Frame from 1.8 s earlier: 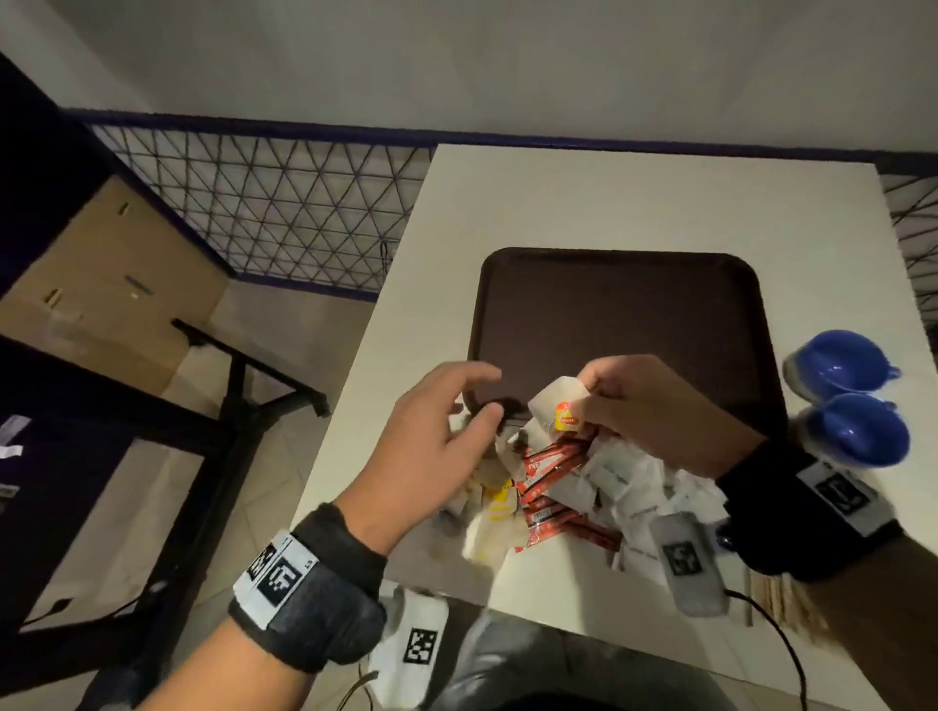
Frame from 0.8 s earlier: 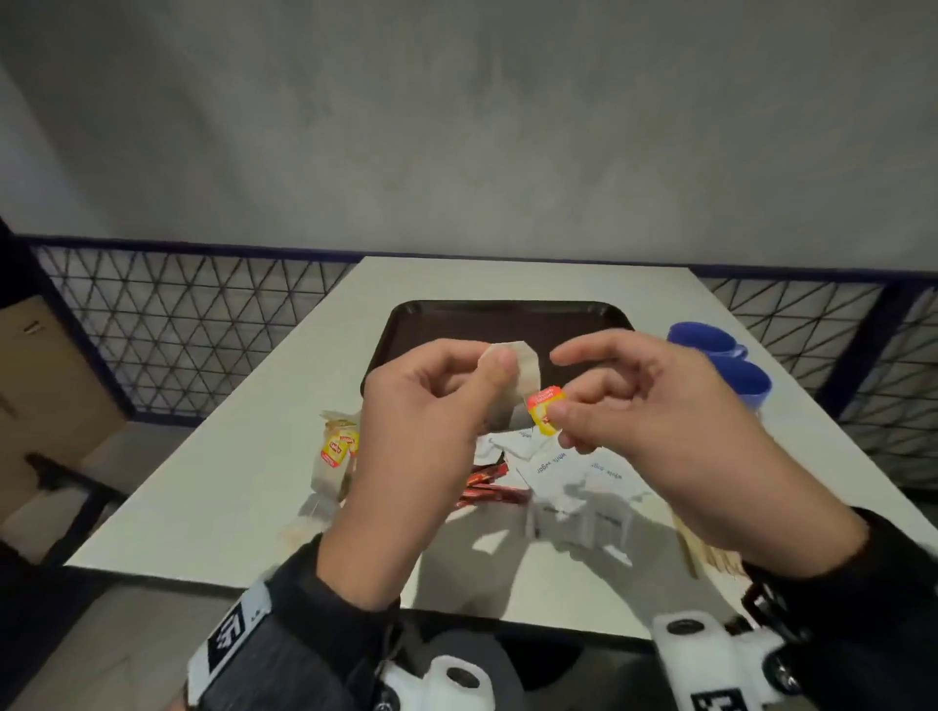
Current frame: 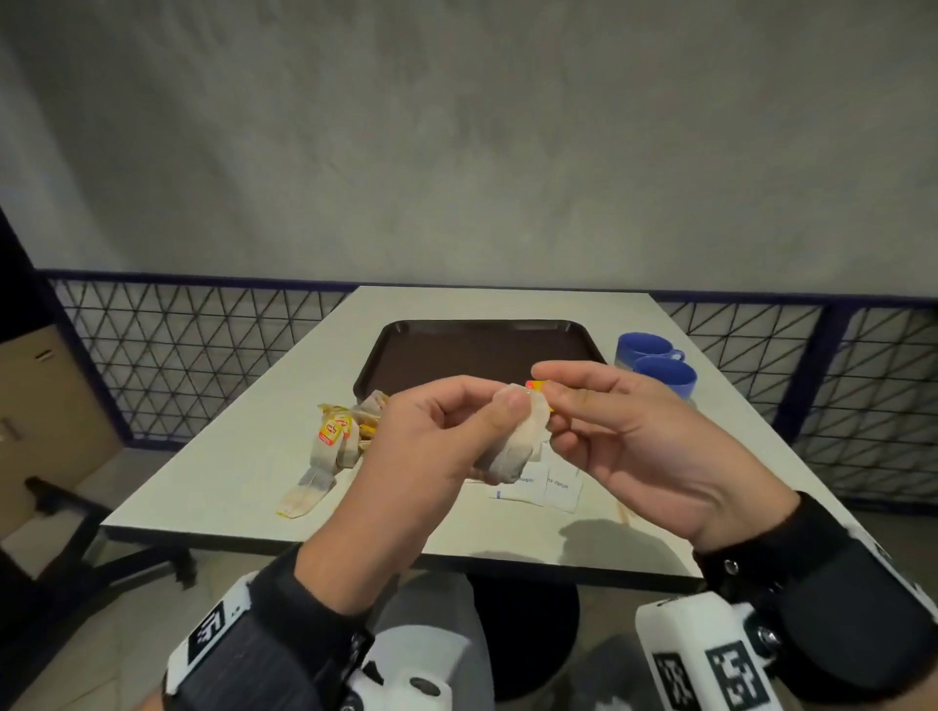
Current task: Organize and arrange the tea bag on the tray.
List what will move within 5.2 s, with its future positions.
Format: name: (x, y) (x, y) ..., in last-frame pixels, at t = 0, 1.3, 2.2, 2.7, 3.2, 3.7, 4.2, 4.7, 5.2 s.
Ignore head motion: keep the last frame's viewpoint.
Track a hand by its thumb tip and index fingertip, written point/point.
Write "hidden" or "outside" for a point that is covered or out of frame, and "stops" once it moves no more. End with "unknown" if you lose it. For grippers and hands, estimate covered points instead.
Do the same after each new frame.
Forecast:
tea bag with yellow-red tag: (517, 434) (459, 424) (444, 410) (448, 410) (411, 459) (362, 468) (368, 467) (365, 472) (349, 426)
tea bag with yellow-red tag: (426, 403) (426, 403) (426, 403) (426, 403) (426, 403) (424, 404) (415, 384) (373, 467) (352, 425)
left hand: (517, 400)/(533, 409) (462, 444)/(446, 387) (437, 420)/(438, 429) (444, 426)/(446, 434) (424, 454)/(425, 438) (380, 472)/(341, 468) (369, 464)/(366, 454) (356, 455)/(368, 448) (344, 412)/(336, 387)
right hand: (545, 395)/(527, 376) (484, 416)/(489, 401) (455, 405)/(463, 394) (455, 405)/(458, 394) (423, 444)/(421, 424) (426, 382)/(441, 391) (421, 375)/(425, 373) (363, 447)/(361, 432) (343, 401)/(357, 401)

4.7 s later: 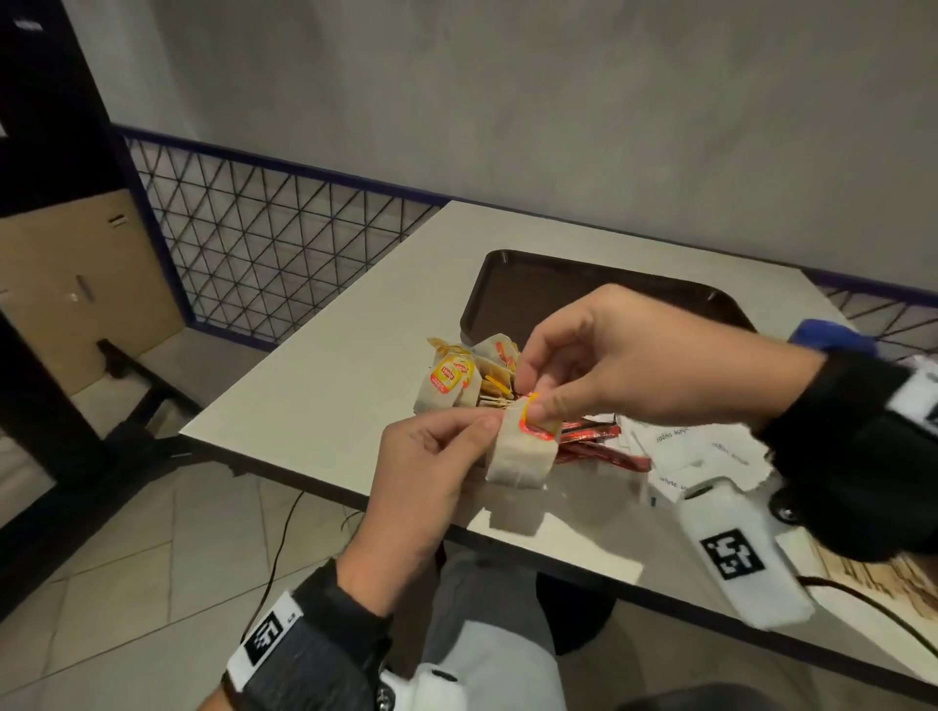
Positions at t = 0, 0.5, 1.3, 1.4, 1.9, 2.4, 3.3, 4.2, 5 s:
tea bag with yellow-red tag: (513, 447) (501, 383) (505, 226) (516, 244) (512, 254) (506, 254) (508, 252) hidden hidden
tea bag with yellow-red tag: (525, 443) (504, 382) (505, 227) (516, 245) (511, 255) (506, 255) (508, 255) hidden hidden
tea bag with yellow-red tag: hidden hidden hidden hidden hidden hidden (511, 378) (519, 300) (507, 245)
left hand: (494, 418)/(511, 413) (496, 362)/(488, 326) (465, 231)/(459, 219) (459, 263)/(453, 264) (468, 319)/(463, 314) (466, 317)/(463, 314) (467, 313)/(467, 306) (527, 257)/(528, 252) (509, 222)/(520, 234)
right hand: (527, 418)/(524, 397) (501, 348)/(514, 351) (514, 215)/(513, 212) (525, 229)/(522, 229) (522, 247)/(515, 248) (517, 252)/(510, 247) (505, 241)/(517, 212) (518, 290)/(520, 297) (527, 228)/(529, 218)

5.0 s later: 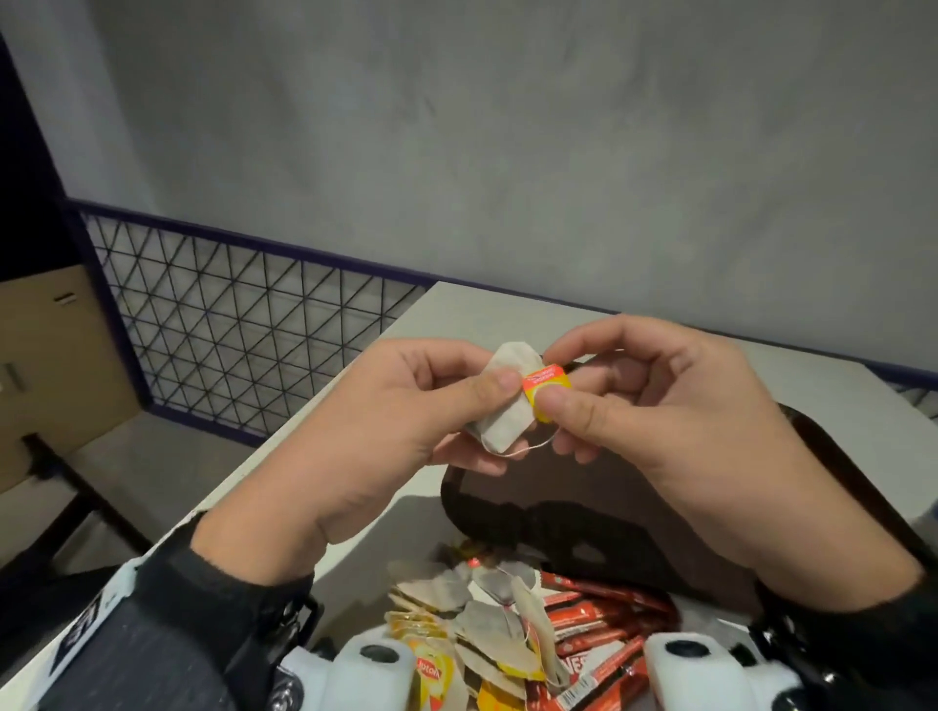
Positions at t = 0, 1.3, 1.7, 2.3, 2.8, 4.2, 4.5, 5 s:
tea bag with yellow-red tag: (510, 396) (510, 435) (516, 438) (521, 414) (521, 430) (529, 429) (522, 460) (493, 401)
left hand: (515, 387)/(535, 404) (547, 394)/(511, 371) (523, 383)/(534, 394) (538, 397)/(521, 352) (525, 387)/(523, 373) (549, 427)/(529, 395) (550, 443)/(537, 406) (497, 366)/(484, 359)
right hand: (550, 405)/(550, 376) (567, 375)/(533, 352) (559, 394)/(533, 371) (560, 385)/(561, 345) (546, 404)/(546, 359) (541, 408)/(540, 363) (521, 455)/(508, 376) (506, 618)/(534, 611)

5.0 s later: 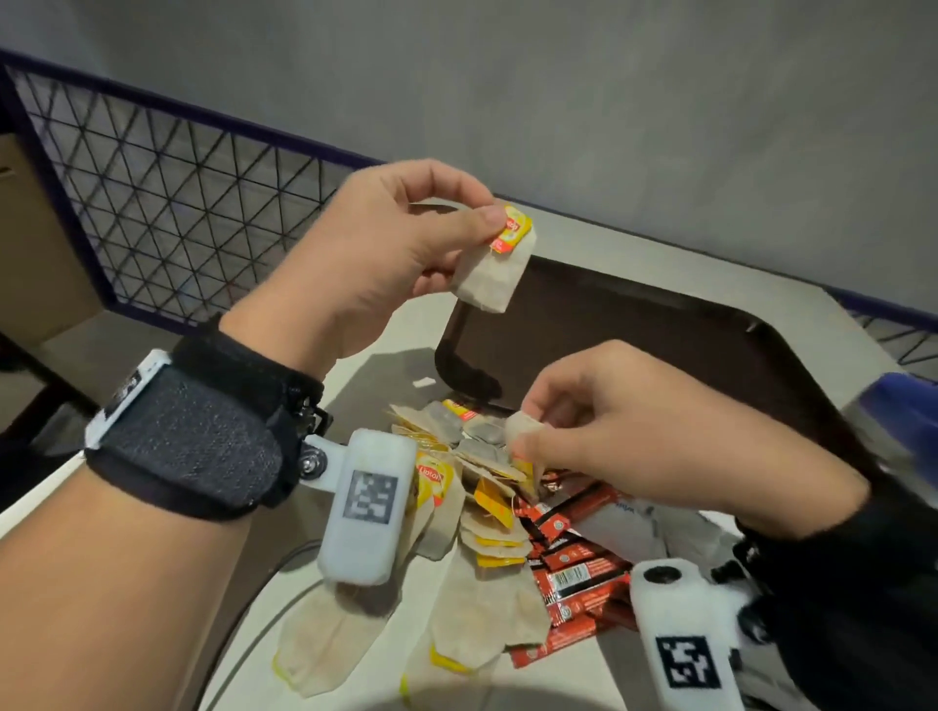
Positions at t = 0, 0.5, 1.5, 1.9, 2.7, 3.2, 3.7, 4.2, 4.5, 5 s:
tea bag with yellow-red tag: (494, 264) (574, 269) (799, 362) (811, 380) (750, 278) (739, 264) (778, 275) (836, 339) (831, 348) (829, 346)
tea bag with yellow-red tag: (525, 444) (646, 384) (826, 377) (834, 368) (728, 268) (710, 259) (744, 270) (805, 331) (822, 339) (813, 340)
left hand: (505, 218)/(494, 209) (603, 222)/(606, 211) (799, 315)/(827, 325) (862, 322)/(863, 330) (691, 232)/(696, 222) (683, 227)/(680, 213) (733, 234)/(729, 229) (783, 275)/(811, 284) (773, 282)/(802, 295) (768, 283)/(809, 300)
right hand: (499, 441)/(522, 440) (674, 363)/(688, 336) (840, 377)/(909, 254) (845, 378)/(898, 272) (772, 420)/(763, 404) (780, 383)/(762, 364) (831, 352)/(836, 334) (886, 332)/outside outside (902, 336)/(932, 295)

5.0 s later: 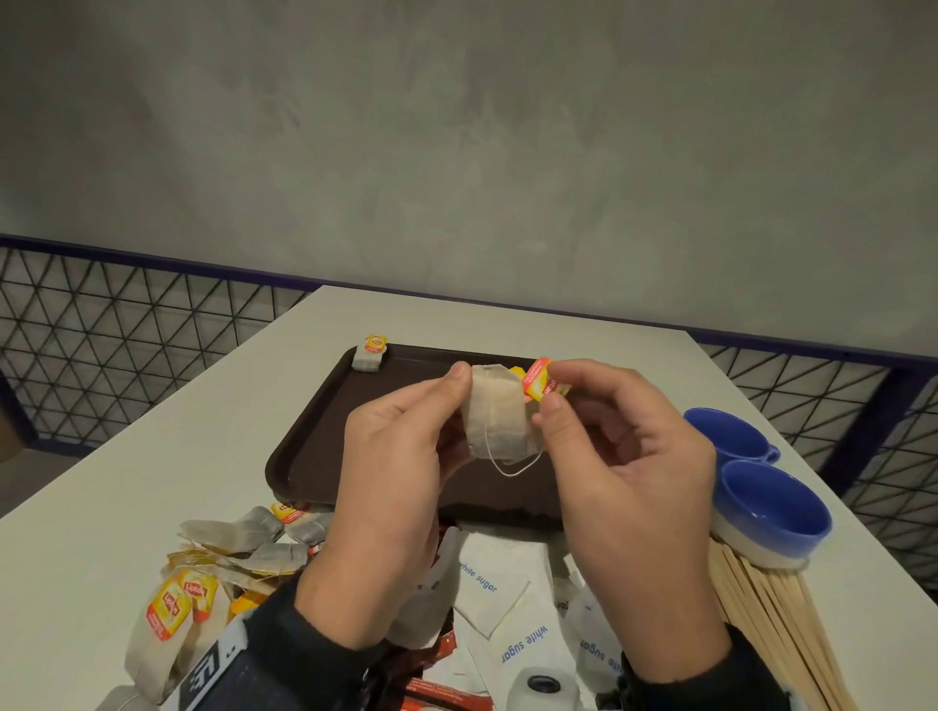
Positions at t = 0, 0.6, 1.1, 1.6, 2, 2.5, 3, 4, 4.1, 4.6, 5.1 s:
tea bag with yellow-red tag: (520, 415) (542, 448) (550, 479) (562, 483) (556, 450) (572, 495) (536, 520) (516, 507) (513, 505) (504, 431) (524, 451)
tea bag with yellow-red tag: (498, 413) (532, 423) (551, 412) (553, 411) (521, 386) (555, 425) (554, 442) (535, 457) (535, 450) (564, 453) (545, 433)
left hand: (462, 371)/(500, 380) (496, 384)/(542, 415) (520, 409)/(555, 433) (524, 408)/(564, 438) (496, 387)/(548, 397) (534, 416)/(560, 457) (543, 424)/(542, 477) (518, 415)/(517, 462) (514, 414)/(516, 457) (491, 410)/(496, 394) (524, 430)/(530, 410)
right hand: (541, 404)/(543, 372) (551, 399)/(558, 382) (592, 382)/(573, 373) (551, 399)/(542, 384) (547, 417)/(543, 364) (600, 391)/(572, 377) (598, 405)/(572, 375) (569, 451)/(550, 402) (572, 446)/(552, 404) (569, 434)/(575, 400) (562, 416)/(570, 386)

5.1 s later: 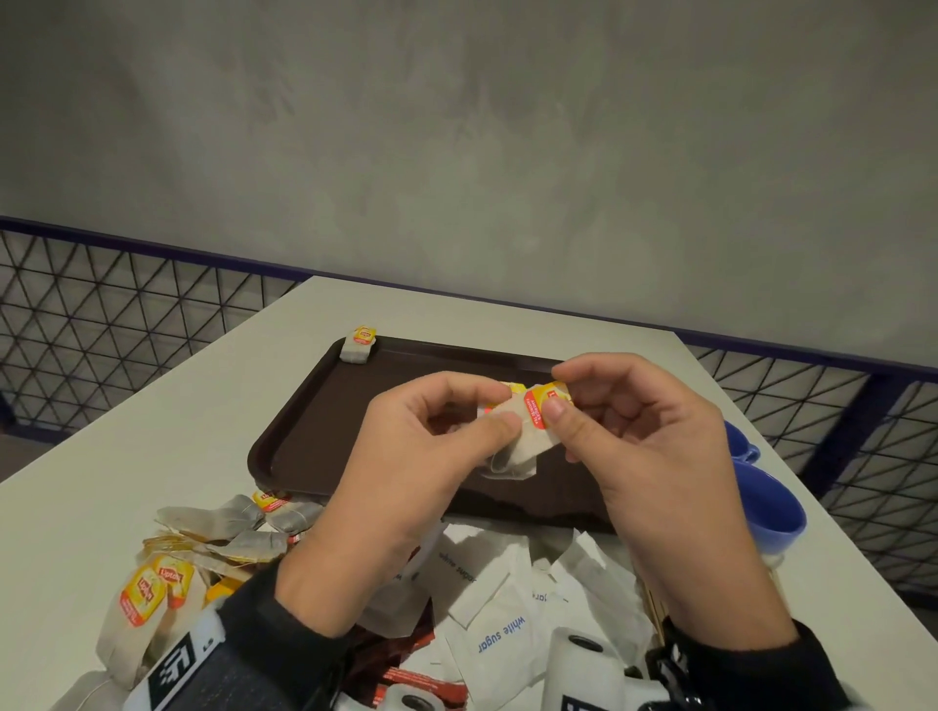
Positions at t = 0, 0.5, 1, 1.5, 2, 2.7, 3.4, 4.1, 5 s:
tea bag with yellow-red tag: (507, 443) (514, 451) (510, 451) (513, 457) (508, 449) (510, 461) (525, 431) (529, 353) (533, 354)
tea bag with yellow-red tag: (528, 425) (537, 428) (533, 434) (530, 435) (531, 431) (518, 476) (528, 437) (533, 352) (536, 350)
left hand: (507, 422)/(514, 402) (531, 442)/(528, 429) (522, 433)/(526, 441) (522, 435)/(528, 444) (519, 429)/(525, 436) (506, 442)/(496, 416) (497, 415)/(488, 361) (516, 396)/(509, 393) (500, 384)/(499, 374)
right hand: (545, 408)/(554, 378) (548, 411)/(559, 374) (538, 418)/(555, 375) (533, 417)/(552, 358) (542, 406)/(542, 400) (505, 457)/(499, 437) (512, 391)/(530, 403) (557, 325)/(559, 340) (561, 343)/(559, 349)

